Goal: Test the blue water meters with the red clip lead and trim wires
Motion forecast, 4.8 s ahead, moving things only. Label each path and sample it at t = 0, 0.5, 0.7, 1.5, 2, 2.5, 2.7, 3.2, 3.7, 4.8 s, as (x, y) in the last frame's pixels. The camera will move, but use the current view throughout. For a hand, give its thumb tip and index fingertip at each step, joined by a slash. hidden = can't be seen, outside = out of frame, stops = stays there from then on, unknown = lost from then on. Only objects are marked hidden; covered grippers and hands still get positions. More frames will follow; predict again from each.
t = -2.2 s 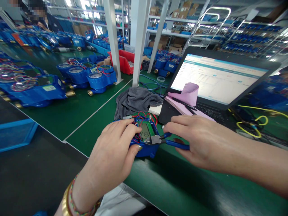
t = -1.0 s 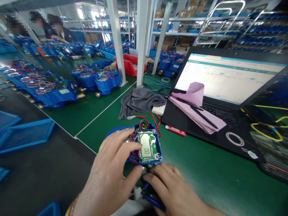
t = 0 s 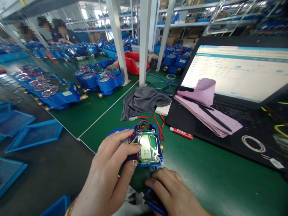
blue water meter with open circuit board: (137, 148) (140, 141) (140, 141) (140, 135) (138, 137) (138, 138) (137, 138) (136, 140) (135, 146) (136, 150)
blue-handled cutting pliers: (148, 201) (177, 165) (174, 160) (171, 150) (169, 149) (167, 147) (165, 147) (167, 153) (189, 185) (183, 212)
left hand: (128, 161)/(139, 151) (147, 159)/(140, 137) (150, 156)/(141, 136) (151, 142)/(141, 133) (152, 147)/(141, 134) (152, 148)/(141, 137) (152, 149)/(141, 138) (152, 151)/(140, 139) (130, 154)/(139, 147) (123, 159)/(133, 147)
right hand: (151, 200)/(146, 185) (178, 164)/(174, 149) (175, 158)/(170, 144) (172, 150)/(169, 137) (174, 151)/(164, 138) (175, 149)/(164, 144) (174, 149)/(167, 147) (174, 157)/(171, 157) (197, 183)/(176, 172) (183, 201)/(173, 189)

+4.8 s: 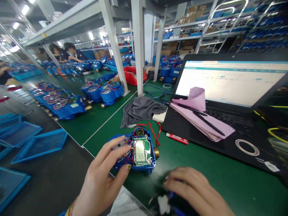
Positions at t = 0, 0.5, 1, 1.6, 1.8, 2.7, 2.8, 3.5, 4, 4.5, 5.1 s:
blue water meter with open circuit board: (132, 152) (131, 151) (129, 155) (127, 158) (126, 154) (131, 151) (131, 151) (131, 152) (131, 152) (132, 151) (131, 153)
blue-handled cutting pliers: (171, 207) (186, 155) (178, 157) (170, 158) (170, 157) (181, 152) stops
left hand: (121, 161)/(129, 150) (123, 166)/(131, 153) (122, 166)/(129, 162) (124, 169)/(130, 165) (124, 165)/(127, 159) (124, 162)/(129, 160) (125, 162)/(129, 160) (124, 162)/(130, 161) (123, 162)/(130, 164) (125, 160)/(131, 162) (126, 169)/(136, 169)
right hand: (174, 200)/(165, 188) (182, 161)/(180, 147) (184, 162)/(179, 149) (184, 163)/(179, 149) (182, 163)/(178, 150) (179, 166)/(175, 154) (179, 166)/(175, 153) (180, 166)/(175, 154) (184, 166)/(177, 153) (175, 163)/(171, 155) (171, 164)/(167, 154)

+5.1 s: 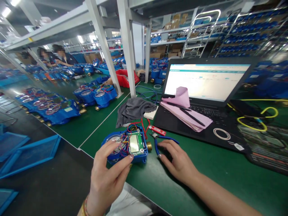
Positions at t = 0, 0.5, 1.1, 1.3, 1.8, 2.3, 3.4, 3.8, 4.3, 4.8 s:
blue water meter with open circuit board: (126, 146) (126, 146) (127, 145) (127, 146) (128, 143) (129, 140) (125, 146) stops
blue-handled cutting pliers: (160, 141) (160, 141) (160, 141) (160, 141) (160, 141) (159, 144) (160, 162) (152, 159) (150, 157) (165, 141)
left hand: (122, 160)/(131, 158) (125, 159)/(134, 156) (126, 154)/(126, 148) (126, 154)/(128, 152) (123, 145)/(128, 142) (124, 138)/(129, 136) (122, 155)/(126, 156) (123, 155)/(126, 157) (122, 155)/(127, 157) (124, 156)/(119, 143)
right hand: (162, 154)/(158, 146) (163, 154)/(158, 148) (163, 154)/(158, 148) (162, 155)/(158, 149) (162, 155)/(159, 149) (159, 158)/(163, 140) (164, 177)/(156, 158) (156, 167)/(150, 161) (154, 165)/(151, 159) (166, 150)/(161, 138)

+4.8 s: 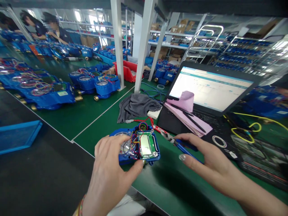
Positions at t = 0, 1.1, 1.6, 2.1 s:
blue-handled cutting pliers: (180, 144) (171, 149) stops
left hand: (133, 156)/(129, 141) (137, 152)/(137, 131) (136, 154)/(138, 134) (136, 154)/(137, 136)
right hand: (182, 153)/(176, 140) (156, 153)/(152, 126) (156, 154)/(150, 129) (157, 155)/(150, 129)

